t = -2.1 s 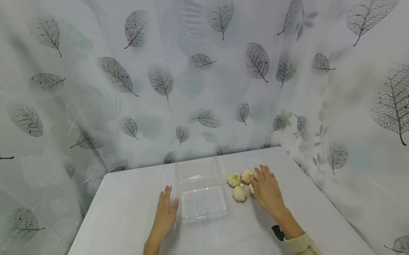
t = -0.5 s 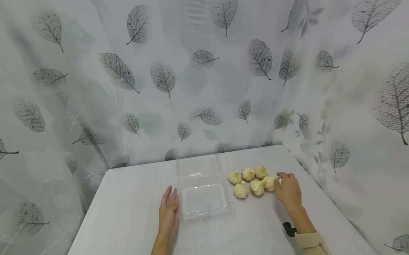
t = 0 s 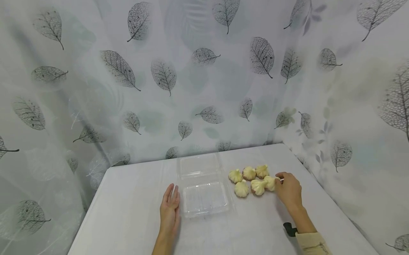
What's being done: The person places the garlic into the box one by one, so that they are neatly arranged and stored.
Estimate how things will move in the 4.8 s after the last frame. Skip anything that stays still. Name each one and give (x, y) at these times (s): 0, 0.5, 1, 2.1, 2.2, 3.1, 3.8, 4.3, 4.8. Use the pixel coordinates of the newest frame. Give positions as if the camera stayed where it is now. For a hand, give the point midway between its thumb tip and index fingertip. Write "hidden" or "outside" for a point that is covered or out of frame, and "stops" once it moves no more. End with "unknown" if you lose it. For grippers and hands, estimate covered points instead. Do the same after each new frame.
white garlic bulb: (270, 183) (272, 179) (270, 174) (252, 169) (250, 169) (235, 172) (225, 172) (220, 175) (219, 177)
right hand: (279, 178) (281, 175) (279, 170) (262, 164) (260, 163) (242, 166) (232, 167) (227, 169) (224, 172)

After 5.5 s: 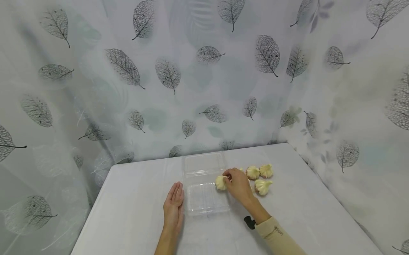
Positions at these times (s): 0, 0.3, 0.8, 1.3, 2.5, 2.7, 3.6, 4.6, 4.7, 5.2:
right hand: (225, 177) (226, 177) (226, 176) (228, 175) (251, 174) (258, 175) (268, 179) (270, 181) (270, 180) (269, 175)

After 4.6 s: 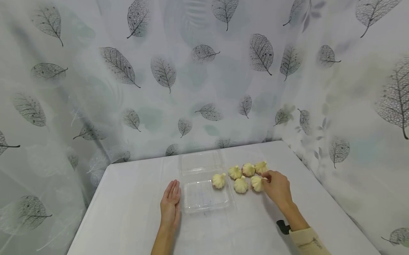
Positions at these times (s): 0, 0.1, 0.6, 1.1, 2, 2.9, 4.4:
white garlic bulb: (258, 183) (258, 182) (256, 175) (248, 173) (234, 172) (222, 173) (209, 178)
right hand: (265, 178) (265, 177) (264, 172) (255, 169) (240, 168) (228, 169) (214, 173)

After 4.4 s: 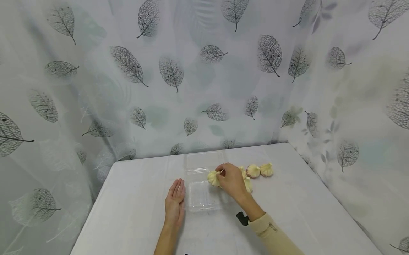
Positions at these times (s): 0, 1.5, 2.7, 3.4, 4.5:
right hand: (219, 173) (211, 176) (219, 175) (230, 174) (248, 179)

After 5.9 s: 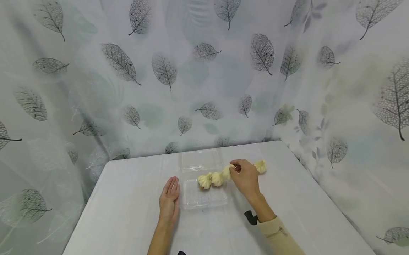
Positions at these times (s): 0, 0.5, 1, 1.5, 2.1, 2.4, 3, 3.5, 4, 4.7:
white garlic bulb: (228, 173) (218, 172) (211, 172) (205, 173) (199, 174) (195, 175) (190, 177) (190, 178) (189, 179) (189, 183)
right hand: (232, 166) (221, 165) (213, 166) (208, 166) (201, 168) (198, 169) (193, 169) (192, 172) (191, 173) (191, 176)

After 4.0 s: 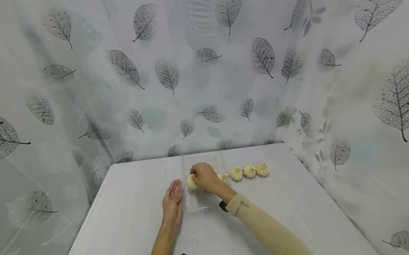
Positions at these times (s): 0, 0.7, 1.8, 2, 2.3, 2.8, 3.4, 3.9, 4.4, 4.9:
right hand: (193, 175) (193, 178) (210, 170) (217, 167) (228, 164) (246, 160) (262, 160) (265, 161) (268, 163) (269, 162)

